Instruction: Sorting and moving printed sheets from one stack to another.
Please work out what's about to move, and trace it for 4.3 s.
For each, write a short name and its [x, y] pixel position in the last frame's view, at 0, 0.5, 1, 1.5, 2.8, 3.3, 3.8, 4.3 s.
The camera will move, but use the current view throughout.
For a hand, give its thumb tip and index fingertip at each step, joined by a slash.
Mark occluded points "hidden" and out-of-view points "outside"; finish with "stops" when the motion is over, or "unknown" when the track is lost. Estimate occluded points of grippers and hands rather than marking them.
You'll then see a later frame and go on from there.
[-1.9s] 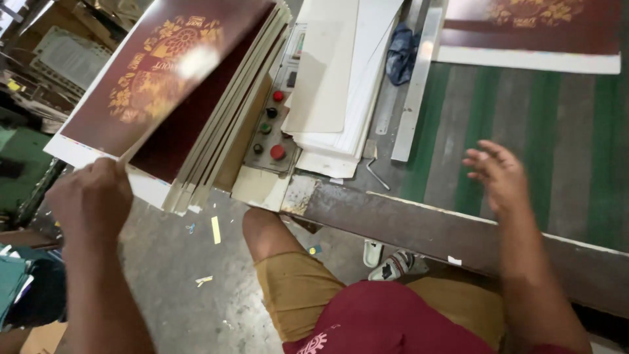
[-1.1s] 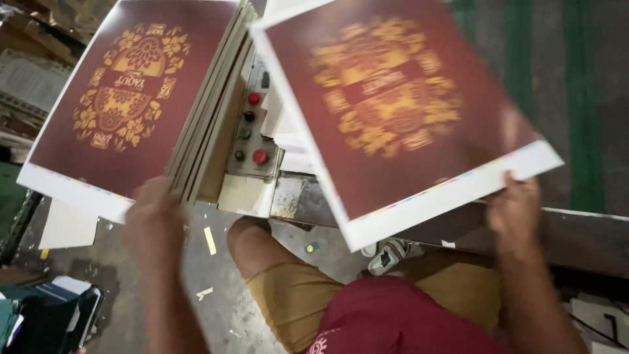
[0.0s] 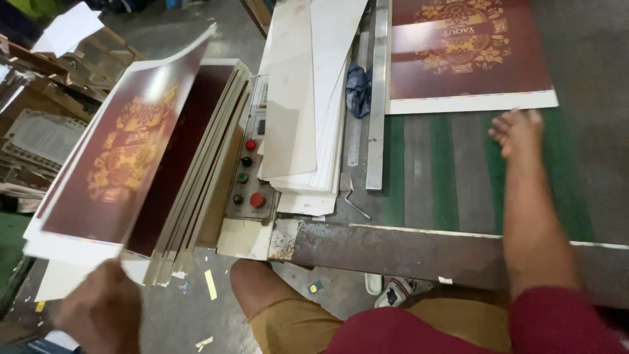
maroon and gold printed sheet: [131, 146] [256, 162] [458, 103] [482, 93] [475, 54] hidden hidden hidden
maroon and gold printed sheet: [187, 157] [187, 157] [187, 157] [139, 148] [336, 118] [497, 113] [476, 88] [465, 67]
left hand: [119, 270]/[119, 281] [376, 232]/[369, 233] [182, 231]/[141, 225] [159, 262]/[141, 252] [389, 235]/[375, 208] [172, 259]/[127, 262] [152, 264]/[148, 274] [135, 244]/[127, 257]
right hand: [510, 111]/[515, 107] [363, 253]/[358, 238] [526, 197]/[535, 184] [547, 155]/[550, 147] [381, 233]/[376, 225] [543, 196]/[542, 189] [519, 150]/[515, 146] [465, 189]/[465, 178]

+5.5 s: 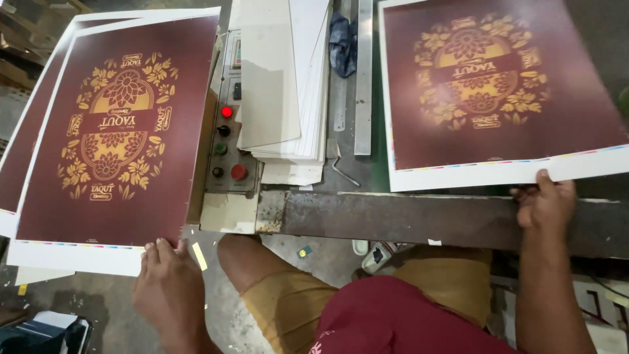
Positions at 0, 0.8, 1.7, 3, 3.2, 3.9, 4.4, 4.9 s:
maroon and gold printed sheet: [486, 84] [465, 20] [465, 20] hidden hidden hidden hidden hidden
maroon and gold printed sheet: [116, 133] [100, 142] [326, 104] [487, 45] [487, 45] [487, 45] hidden hidden
maroon and gold printed sheet: hidden hidden [119, 137] [153, 158] [182, 146] [420, 93] [475, 92] [451, 44]
maroon and gold printed sheet: hidden hidden hidden [274, 168] [177, 169] [185, 139] [171, 132] [181, 134]
left hand: [184, 241]/[160, 246] [159, 245]/[149, 244] [359, 218]/[344, 194] [246, 224]/[245, 218] [317, 206]/[311, 202] [315, 224]/[300, 201] [275, 221]/[271, 211] [259, 221]/[254, 213]
right hand: [540, 167]/[543, 160] [470, 146]/[474, 134] [392, 188]/[390, 176] [446, 156]/[445, 146] [368, 219]/[361, 191] [497, 181]/[496, 175] [528, 183]/[530, 175] [494, 135]/[489, 133]

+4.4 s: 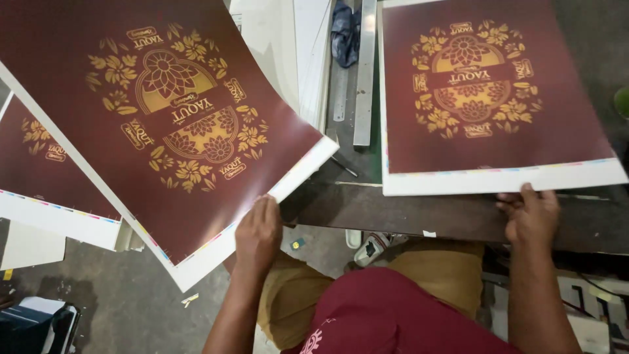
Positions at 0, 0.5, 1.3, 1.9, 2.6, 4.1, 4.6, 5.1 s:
maroon and gold printed sheet: [480, 87] [458, 36] [458, 36] hidden hidden hidden hidden hidden
maroon and gold printed sheet: [175, 113] [186, 111] [384, 108] [474, 105] [488, 72] hidden hidden hidden
maroon and gold printed sheet: [41, 157] [41, 157] [41, 157] [41, 157] [121, 98] hidden [482, 124] [467, 41]
left hand: [274, 208]/[270, 198] [259, 204]/[254, 196] [196, 194]/[191, 191] [114, 234]/[94, 230] [96, 231]/[90, 244] [149, 195]/[98, 189] [120, 207]/[91, 204] [112, 218]/[107, 241]
right hand: [527, 184]/[529, 176] [496, 135]/[491, 133] [455, 191]/[461, 187] [556, 201]/[555, 185] [520, 147]/[520, 140] unknown

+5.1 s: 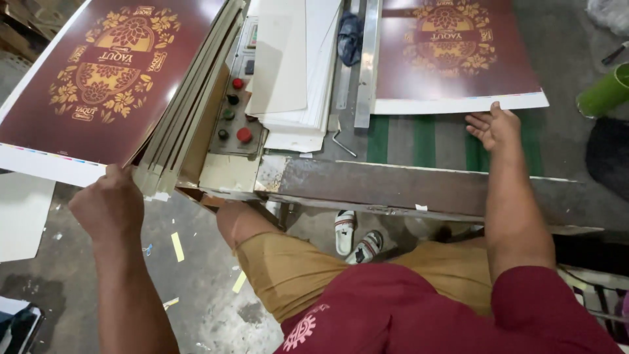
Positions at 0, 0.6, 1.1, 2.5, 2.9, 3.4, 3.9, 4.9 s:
maroon and gold printed sheet: [452, 47] outside outside hidden hidden hidden hidden hidden
maroon and gold printed sheet: [110, 69] [80, 80] [307, 59] outside outside outside hidden hidden
maroon and gold printed sheet: hidden hidden [160, 89] [242, 68] [259, 28] [434, 61] [479, 63] [468, 6]
maroon and gold printed sheet: hidden hidden hidden hidden hidden outside [289, 3] outside
left hand: [128, 168]/[120, 190] [122, 161]/[123, 177] [405, 153]/[396, 141] [333, 172]/[328, 172] [352, 163]/[348, 156] [390, 173]/[387, 159] [321, 179]/[308, 153] [387, 174]/[386, 156]
right hand: [493, 103]/[483, 105] [472, 103]/[466, 101] [385, 184]/[383, 176] [497, 71]/[498, 67] [448, 108]/[445, 92] [478, 164]/[481, 158] [510, 157]/[515, 152] [411, 154]/[404, 151]

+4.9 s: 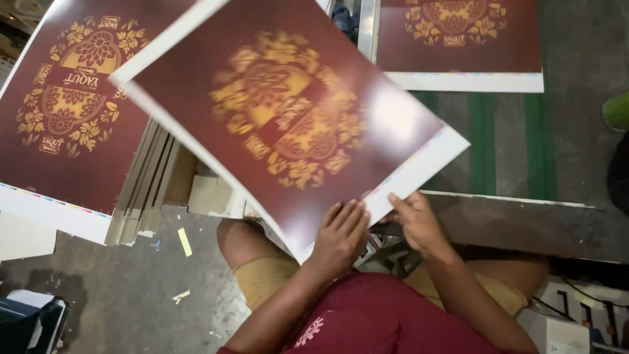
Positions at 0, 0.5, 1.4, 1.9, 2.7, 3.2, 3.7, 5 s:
maroon and gold printed sheet: [287, 113] [502, 112] [478, 93] [477, 24] [495, 24] [495, 24] hidden hidden
maroon and gold printed sheet: [77, 90] [77, 90] [77, 90] [77, 90] [93, 122] [350, 76] [468, 98] [458, 10]
maroon and gold printed sheet: hidden hidden hidden hidden hidden [80, 105] [80, 105] [304, 96]
dark blue cloth: [345, 22] [345, 22] outside outside stops
left hand: [363, 228]/[362, 210] [325, 76]/[338, 43] unknown
right hand: [394, 197]/[387, 191] [543, 246]/[551, 232] [504, 225]/[505, 216] [484, 112]/[484, 108] [361, 198]/[355, 184] [405, 199]/[405, 194] [514, 189]/[514, 184] [384, 207]/[386, 201]

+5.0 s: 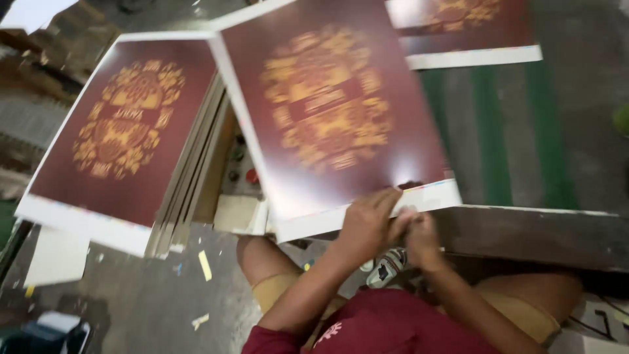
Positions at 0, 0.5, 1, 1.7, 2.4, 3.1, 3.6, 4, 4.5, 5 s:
maroon and gold printed sheet: [328, 106] [498, 126] [508, 104] [488, 39] [488, 39] hidden hidden hidden hidden hidden
maroon and gold printed sheet: [128, 123] [128, 123] [158, 113] [184, 114] [392, 121] [487, 113] [436, 58] stops
maroon and gold printed sheet: hidden hidden hidden [89, 145] [89, 145] [145, 112] [104, 135] [227, 154] [440, 135] [493, 133]
left hand: [403, 209]/[392, 191] [168, 203]/[123, 206] [154, 229]/[144, 231] [220, 203]/[222, 200] [267, 196]/[263, 175] [152, 222]/[138, 223] [125, 225]/[127, 235] [360, 200]/[356, 204] [163, 216]/[129, 206] [163, 220]/[143, 223]
right hand: [405, 215]/[406, 210] [549, 236]/[557, 225] [544, 190]/[550, 181] [473, 161]/[473, 153] [460, 207]/[462, 197] [535, 204]/[541, 199] [503, 162]/[507, 155] [367, 239]/[367, 210] [521, 218]/[524, 201] [542, 232]/[551, 222]

